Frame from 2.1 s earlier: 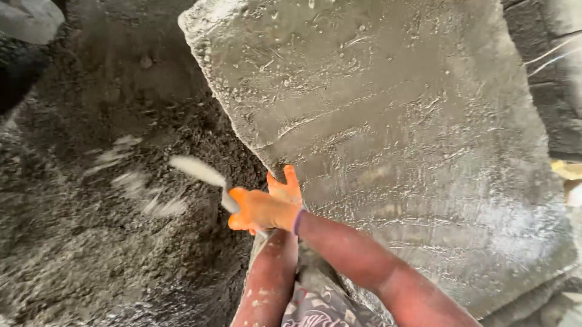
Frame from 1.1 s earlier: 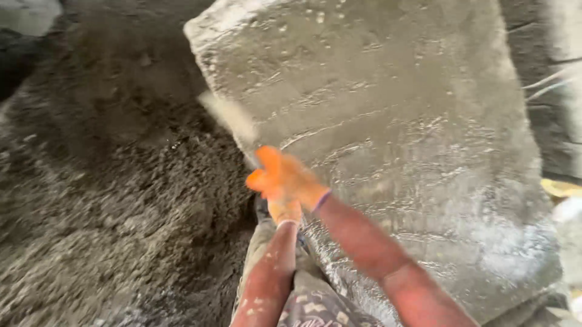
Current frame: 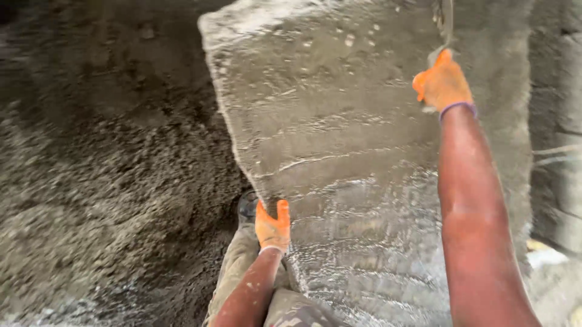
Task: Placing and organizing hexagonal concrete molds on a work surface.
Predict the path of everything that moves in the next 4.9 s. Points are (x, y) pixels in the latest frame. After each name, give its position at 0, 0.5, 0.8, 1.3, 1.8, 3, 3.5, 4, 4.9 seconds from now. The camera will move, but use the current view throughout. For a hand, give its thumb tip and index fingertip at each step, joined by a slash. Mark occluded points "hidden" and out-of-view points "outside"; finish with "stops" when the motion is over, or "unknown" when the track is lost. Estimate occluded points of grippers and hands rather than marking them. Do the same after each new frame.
metal trowel: (444, 32) (157, 181) (324, 98) (189, 191) (326, 175) outside outside outside outside
left hand: (284, 201)/(270, 197) (287, 196)/(266, 188) (287, 204)/(265, 197) (291, 209)/(279, 193) (284, 222)/(267, 205) (257, 293)/(249, 286) (290, 323)/(289, 310) outside outside
right hand: (421, 79)/(437, 69) (197, 230)/(199, 212) (312, 158)/(324, 149) (228, 231)/(232, 205) (304, 227)/(320, 214) outside outside outside outside

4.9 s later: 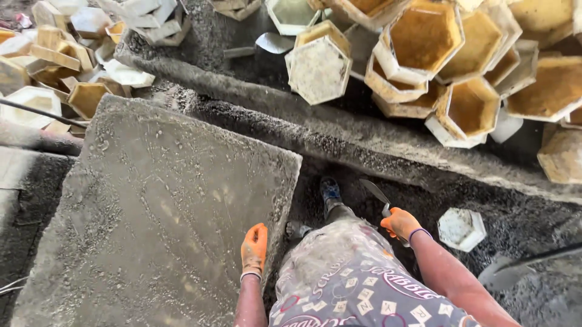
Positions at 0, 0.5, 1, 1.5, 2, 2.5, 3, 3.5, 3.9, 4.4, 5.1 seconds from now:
metal trowel: (377, 197) (368, 140) (356, 108) (347, 106) stops
white hexagonal mold: (318, 70) (318, 70) (318, 70) (318, 70) (312, 76) (280, 49) (257, 75) (255, 83) (237, 93) (191, 271) outside
yellow hexagonal mold: (326, 38) (326, 38) (326, 38) (326, 38) (326, 38) (326, 38) (318, 65) (348, 82) (353, 92) (283, 122) (207, 294)
white hexagonal mold: hidden hidden hidden hidden hidden (302, 30) (302, 30) (302, 30) (286, 48) (225, 239) outside
left hand: (263, 230)/(261, 226) (279, 200)/(274, 198) (307, 179)/(300, 178) (290, 187)/(283, 185) (321, 97)/(301, 93) (293, 81)/(266, 59) (254, 90)/(233, 92) (289, 70)/(274, 71) (267, 84)/(261, 85) (220, 245)/(214, 246) outside
right hand: (384, 224)/(386, 223) (372, 158)/(372, 160) (360, 117)/(357, 126) (354, 111)/(363, 101) (339, 81)/(345, 77) (297, 74)/(288, 67) (341, 59)/(345, 45) (378, 59)/(373, 48) (378, 73)/(373, 68) (306, 121)/(304, 118) (211, 292)/(215, 284)

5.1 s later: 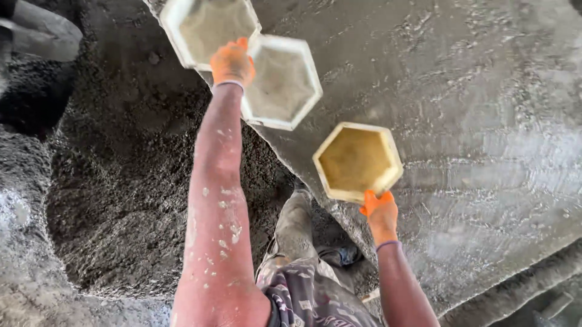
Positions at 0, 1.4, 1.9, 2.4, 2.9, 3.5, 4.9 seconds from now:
white hexagonal mold: (211, 25) hidden hidden hidden (246, 38) stops
yellow hexagonal mold: (358, 163) hidden hidden hidden (327, 110) stops
white hexagonal mold: (277, 82) hidden hidden hidden (292, 85) stops
amber hexagonal mold: outside outside outside outside outside (395, 199) (399, 191)
amber hexagonal mold: outside outside outside outside outside (479, 267) (495, 287)
white hexagonal mold: outside outside outside outside outside (427, 257) (438, 264)
right hand: (371, 190)/(371, 190) (457, 311)/(463, 310) outside outside outside (441, 300)/(449, 290) (491, 313)/(496, 306)

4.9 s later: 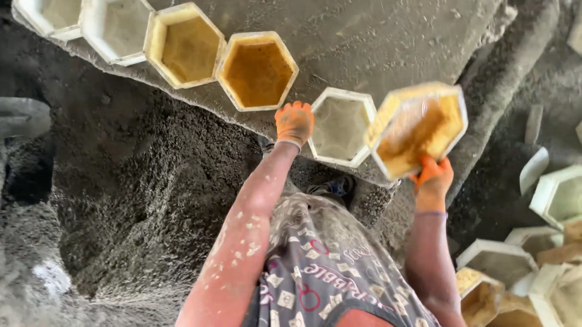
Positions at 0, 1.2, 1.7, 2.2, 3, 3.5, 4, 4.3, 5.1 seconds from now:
amber hexagonal mold: (418, 127) (393, 149) (383, 143) stops
white hexagonal mold: (342, 127) (321, 104) (318, 110) (314, 107) (320, 106) stops
white hexagonal mold: (562, 295) (562, 295) (562, 295) (562, 295) outside outside (489, 166) outside outside
white hexagonal mold: hidden hidden hidden outside (575, 324) (550, 305) (466, 223) (398, 104) outside
left hand: (310, 113)/(306, 111) (293, 96)/(279, 82) (286, 104)/(276, 85) (292, 100)/(283, 92) (469, 213)/(482, 199) (568, 281)/outside (426, 185)/(426, 187) (214, 33)/(212, 33) outside
right hand: (424, 153)/(427, 145) (413, 175)/(412, 174) (403, 167)/(403, 169) (392, 168)/(394, 169) (550, 288)/(549, 287) (532, 296)/(538, 303) (486, 228)/(485, 207) (434, 122)/(432, 106) outside

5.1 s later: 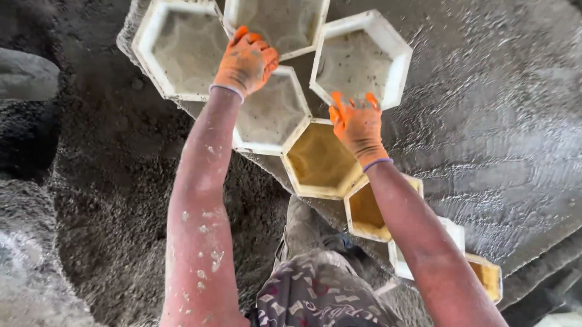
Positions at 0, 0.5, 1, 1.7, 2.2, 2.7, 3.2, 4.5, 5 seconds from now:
white hexagonal mold: (276, 20) (272, 18) (281, 30) (275, 22) (258, 8) stops
white hexagonal mold: (360, 64) (357, 63) (374, 70) (356, 74) (341, 87) stops
amber hexagonal mold: outside outside outside outside outside outside outside (493, 243) (411, 134)
yellow hexagonal mold: hidden hidden hidden hidden hidden outside outside outside (494, 188)
left hand: (275, 65)/(273, 63) (281, 56)/(275, 59) (262, 73)/(264, 72) (257, 65)/(262, 62) (298, 76)/(292, 63) unknown
right hand: (335, 113)/(335, 100) (324, 110)/(329, 108) (337, 111)/(342, 102) (318, 106)/(321, 106) (333, 151)/(336, 132) (461, 311)/(471, 299) outside outside (474, 230)/(479, 233)

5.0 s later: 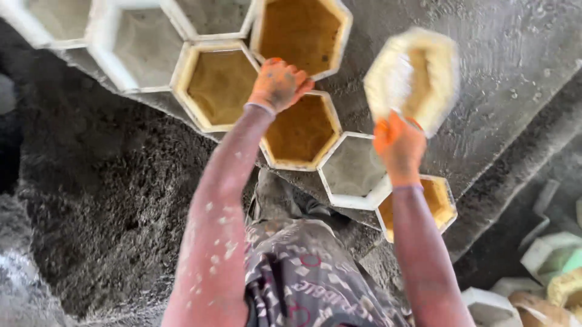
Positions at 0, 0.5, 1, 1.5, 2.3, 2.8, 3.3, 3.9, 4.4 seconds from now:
amber hexagonal mold: (300, 35) (297, 38) (300, 38) (281, 38) stops
yellow hexagonal mold: (412, 82) (377, 73) (368, 88) (355, 84) stops
white hexagonal mold: (491, 311) (491, 311) (491, 311) (491, 311) (485, 319) outside (544, 249) (427, 120) (418, 127)
stained yellow hexagonal mold: hidden hidden hidden outside outside outside outside (497, 255) (503, 178)
left hand: (312, 85)/(299, 83) (294, 90)/(291, 82) (300, 93)/(298, 87) (393, 231)/(396, 225) (482, 318)/(484, 315) outside (571, 250)/(555, 251) (431, 175)/(422, 170) (408, 172)/(403, 169)
right hand: (382, 121)/(388, 124) (342, 108)/(349, 114) (335, 141)/(336, 138) (500, 304)/(504, 307) outside outside outside (532, 305)/(520, 308) (533, 217)/(523, 225)

